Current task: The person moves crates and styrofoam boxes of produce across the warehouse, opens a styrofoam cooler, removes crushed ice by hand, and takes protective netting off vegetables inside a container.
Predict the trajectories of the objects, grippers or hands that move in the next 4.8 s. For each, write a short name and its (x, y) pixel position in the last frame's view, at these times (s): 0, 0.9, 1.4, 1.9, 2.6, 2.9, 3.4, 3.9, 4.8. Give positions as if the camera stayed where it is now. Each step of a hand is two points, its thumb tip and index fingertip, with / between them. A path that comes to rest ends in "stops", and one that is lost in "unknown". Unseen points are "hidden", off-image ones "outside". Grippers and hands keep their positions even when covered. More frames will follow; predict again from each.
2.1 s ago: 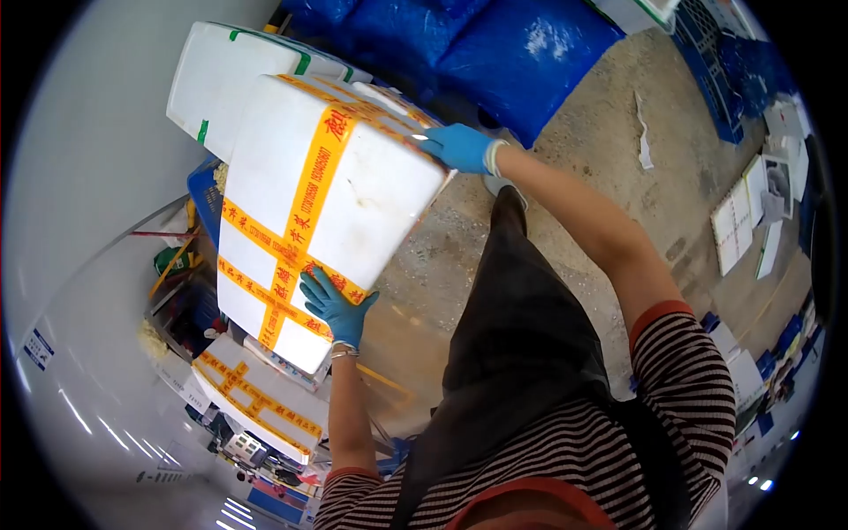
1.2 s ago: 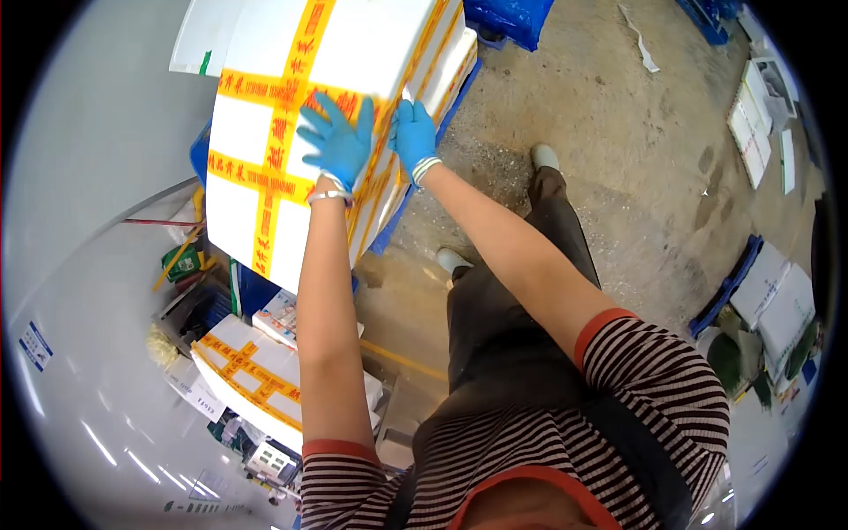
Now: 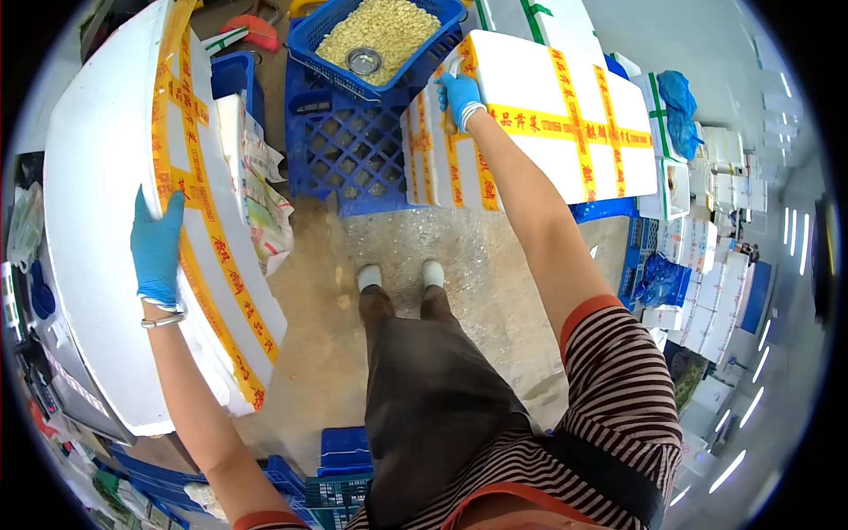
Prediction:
small knife with wooden handle: (452, 70) (483, 315) (574, 298) (659, 228) (596, 92) (498, 77) (554, 165) (592, 251) (626, 247)
large foam lid with yellow tape: (563, 122) (563, 122) (597, 138) (659, 70) (610, 28) (613, 22) (535, 21) outside (415, 133)
left hand: (178, 192)/(148, 185) (167, 194)/(128, 181) (532, 169)/(520, 169) (646, 28)/outside outside outside (382, 28)/(370, 38) (281, 331)/(305, 344) (534, 170)/(541, 173)
right hand: (441, 76)/(438, 84) (492, 277)/(485, 284) (583, 288)/(575, 283) (665, 219)/(662, 219) (596, 83)/(590, 79) (493, 81)/(480, 80) (593, 207)/(579, 215) (595, 234)/(576, 239) (626, 250)/(617, 250)

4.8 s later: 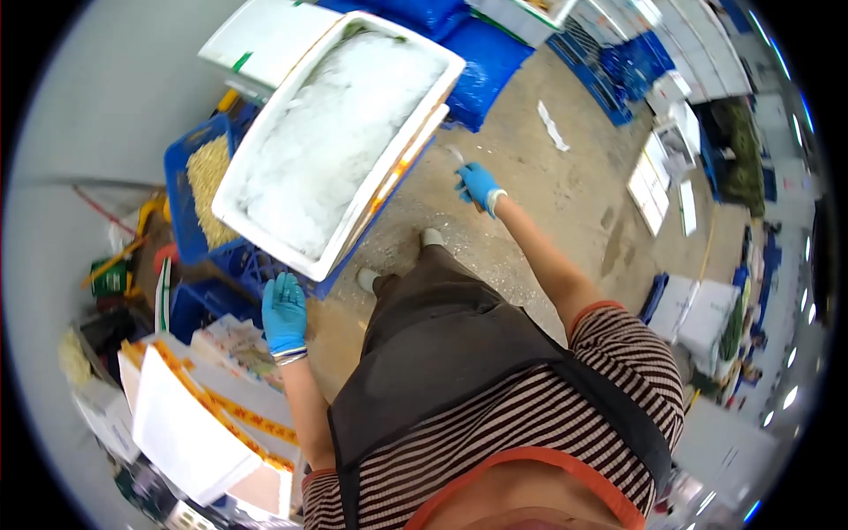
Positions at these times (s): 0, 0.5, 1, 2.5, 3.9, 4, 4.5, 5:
small knife with wooden handle: (460, 163) (466, 105) (469, 62) hidden hidden hidden hidden hidden
left hand: (268, 287)/(277, 277) (310, 237)/(322, 228) (337, 205)/(344, 207) (653, 120)/(649, 123) (694, 105)/(691, 107) (690, 96)/(688, 97) (678, 82)/(678, 84) (689, 95)/(687, 97)
right hand: (459, 169)/(457, 174) (473, 63)/(471, 65) (451, 59)/(448, 61) (626, 234)/(619, 235) (705, 178)/(701, 177) (705, 172)/(701, 172) (713, 165)/(709, 165) (719, 152)/(716, 153)

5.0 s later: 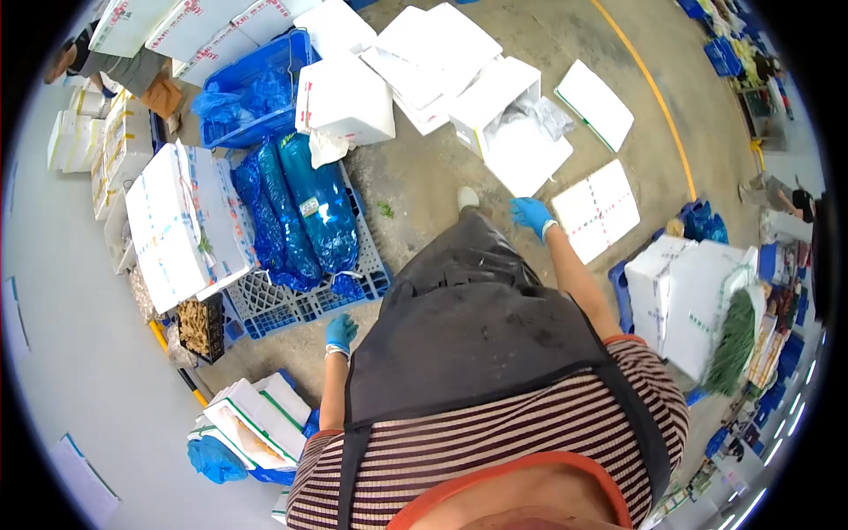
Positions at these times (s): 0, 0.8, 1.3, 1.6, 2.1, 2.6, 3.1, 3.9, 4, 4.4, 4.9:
small white foam box with red-printed tape: (346, 102) (346, 102) (349, 112) (368, 93) (391, 75) (398, 44) (373, 61) (479, 47) (469, 50) (342, 67) (258, 150)
small white foam lid: (306, 99) (306, 99) (310, 105) (314, 62) (362, 8) outside (628, 23) outside stops
cream paper liner: (327, 148) (327, 148) (321, 160) (328, 145) (335, 127) (377, 58) (358, 67) (475, 61) (472, 64) outside (492, 29)
left hand: (342, 313)/(348, 314) (322, 134)/(320, 136) (331, 94)/(322, 107) (376, 80)/(373, 72) (422, 94)/(423, 89) (437, 86)/(439, 69) (352, 116)/(353, 115) (418, 73)/(415, 76) (412, 77)/(410, 81) (336, 95)/(335, 99) (274, 142)/(266, 136)
right hand: (518, 201)/(513, 204) (440, 110)/(438, 117) (423, 132)/(426, 140) (369, 38)/(376, 20) (434, 62)/(419, 28) (528, 49)/(523, 50) (655, 79)/(653, 86) (476, 48)/(472, 30) (472, 41)/(472, 31) outside outside

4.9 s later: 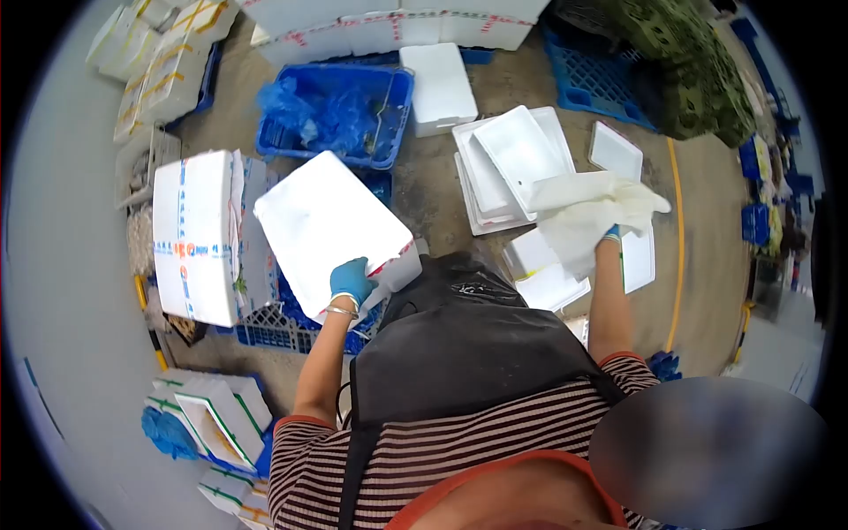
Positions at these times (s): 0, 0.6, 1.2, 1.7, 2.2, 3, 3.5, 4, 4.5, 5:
small white foam box with red-printed tape: (334, 232) (302, 260) (370, 439) (359, 488) (314, 509) (269, 488) (252, 500) (250, 505) (223, 526) (235, 524)
cream paper liner: (594, 212) (337, 97) (315, 144) (315, 144) hidden hidden hidden hidden hidden hidden
left hand: (374, 280)/(365, 262) (375, 314)/(377, 311) (431, 445)/(429, 442) (469, 492)/(463, 495) (438, 511)/(437, 509) outside outside outside outside outside
right hand: (603, 161)/(598, 152) (326, 106)/(323, 102) (344, 317)/(335, 303) (364, 432)/(363, 419) (334, 474)/(336, 474) (298, 474)/(298, 471) (273, 486)/(282, 485) (269, 489)/(273, 490) (244, 518)/(244, 514) (225, 519)/(220, 513)

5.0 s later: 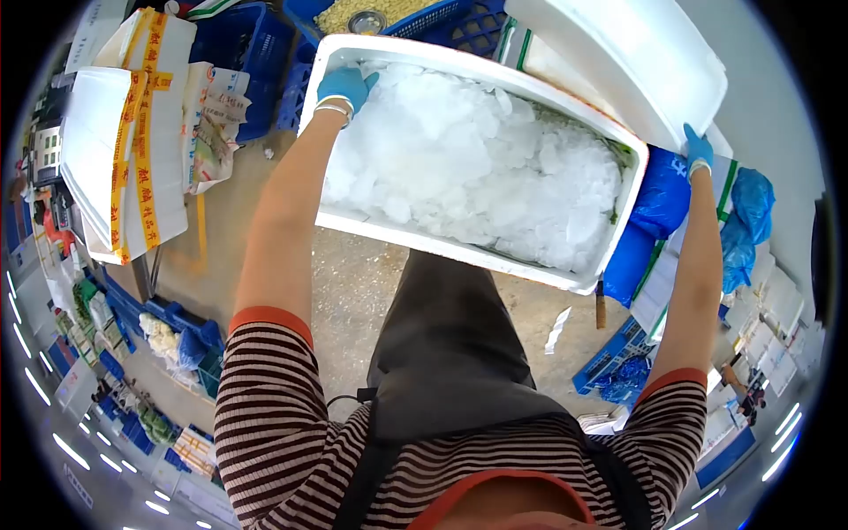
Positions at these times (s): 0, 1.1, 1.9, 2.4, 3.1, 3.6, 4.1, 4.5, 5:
small white foam box with red-printed tape: (623, 60) (512, 16) stops
small ice chunk: hidden hidden hidden (344, 123) (633, 30) hidden hidden hidden hidden
left hand: (376, 75)/(356, 78) (376, 92)/(363, 80) (377, 96)/(364, 98) (311, 110)/(311, 94) (338, 167)/(336, 155) (367, 122)/(362, 135) (366, 122)/(369, 132) (365, 123)/(368, 128) (378, 127)/(382, 130)
right hand: (685, 124)/(694, 126) (352, 67)/(359, 46) (378, 102)/(392, 73) (331, 140)/(349, 110) (657, 32)/(667, 31) (464, 105)/(472, 89) (432, 135)/(455, 103) (409, 198)/(435, 154) (419, 192)/(448, 134)

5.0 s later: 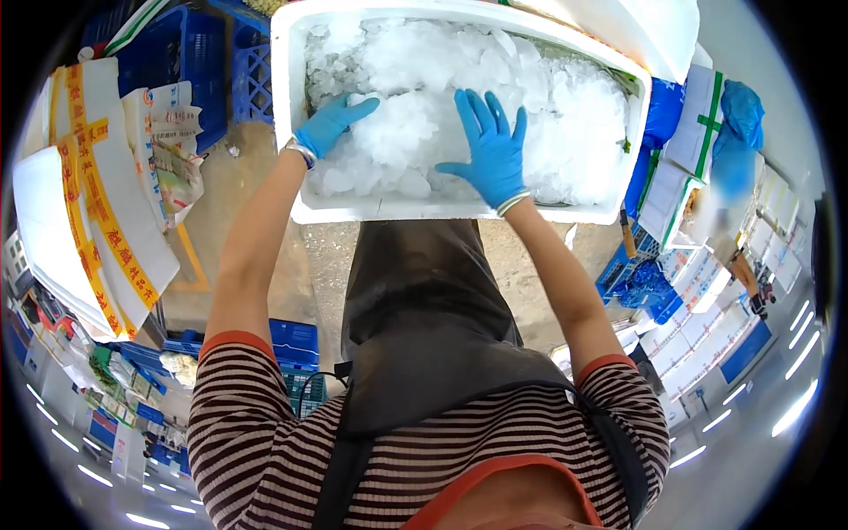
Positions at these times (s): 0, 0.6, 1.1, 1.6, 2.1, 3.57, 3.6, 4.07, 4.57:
large ice chunk: (398, 132) (486, 116) hidden (665, 37) hidden hidden hidden hidden hidden
oblong ice chunk: (592, 119) (592, 119) (592, 119) (592, 119) (581, 111) (613, 99) (618, 101) outside hidden
irregular ice chunk: (404, 56) (404, 56) (404, 56) (404, 56) (404, 56) (404, 56) (404, 56) (424, 56) (415, 72)
left hand: (373, 98)/(372, 98) (398, 147)/(390, 116) (522, 54)/(503, 19) outside (468, 134)/(459, 129) (408, 37)/(372, 38) (409, 37)/(373, 39) (411, 36)/(372, 34) (395, 63)/(388, 61)
right hand: (442, 162)/(466, 94) (469, 155)/(423, 103) (551, 128)/(546, 41) (648, 20)/(665, 1) (608, 100)/(628, 95) (652, 119)/(643, 99) (661, 117)/(648, 98) (692, 14)/(672, 3) (453, 62)/(479, 34)

